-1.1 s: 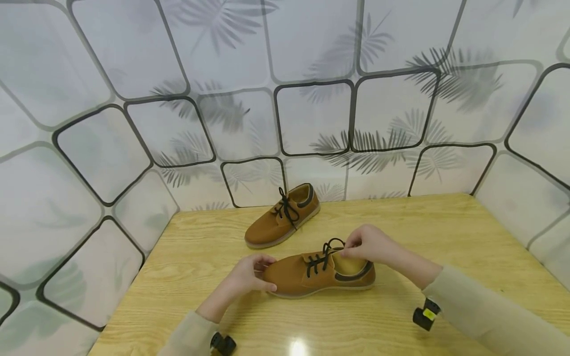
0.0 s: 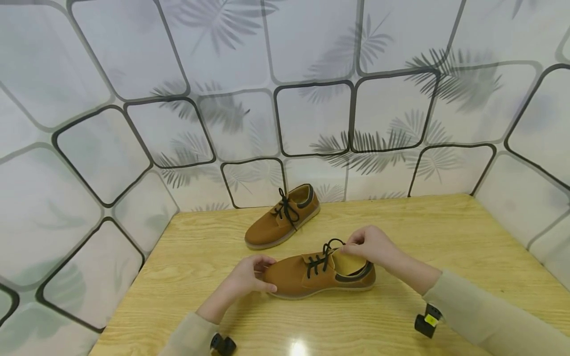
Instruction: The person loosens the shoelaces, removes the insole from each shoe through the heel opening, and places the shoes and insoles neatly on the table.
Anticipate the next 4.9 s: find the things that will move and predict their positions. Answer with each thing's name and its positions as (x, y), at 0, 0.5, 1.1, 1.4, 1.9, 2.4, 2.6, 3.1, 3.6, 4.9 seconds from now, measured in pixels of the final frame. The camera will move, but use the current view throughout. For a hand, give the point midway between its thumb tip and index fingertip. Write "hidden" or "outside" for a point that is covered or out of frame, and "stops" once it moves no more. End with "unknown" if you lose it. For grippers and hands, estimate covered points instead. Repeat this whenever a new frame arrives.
tan insole: (349, 263) (350, 262) (351, 261) (352, 261) (354, 260) (357, 258) (358, 259) (360, 258) (364, 257) (370, 257)
right hand: (342, 254) (345, 251) (350, 249) (353, 248) (359, 249) (366, 248) (366, 247) (369, 246) (375, 244) (386, 246)

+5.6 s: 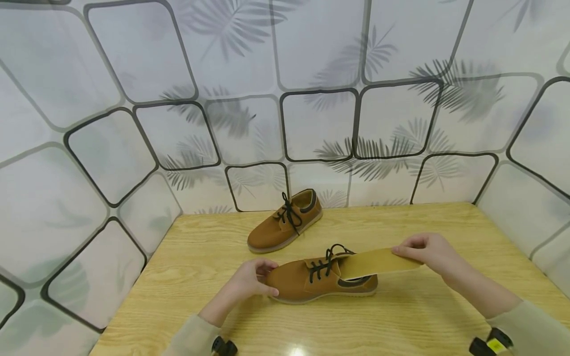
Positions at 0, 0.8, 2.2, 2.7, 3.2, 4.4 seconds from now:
tan insole: (377, 262) (381, 262) (387, 262) (389, 261) (392, 261) (399, 262)
right hand: (393, 253) (400, 254) (410, 253) (413, 253) (417, 252) (427, 255)

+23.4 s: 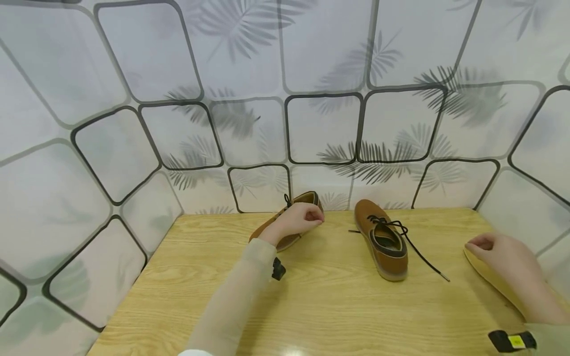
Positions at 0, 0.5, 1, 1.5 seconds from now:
left hand: (322, 222) (303, 218) (285, 215) (273, 217)
right hand: (470, 245) (451, 233) (428, 225) (402, 218)

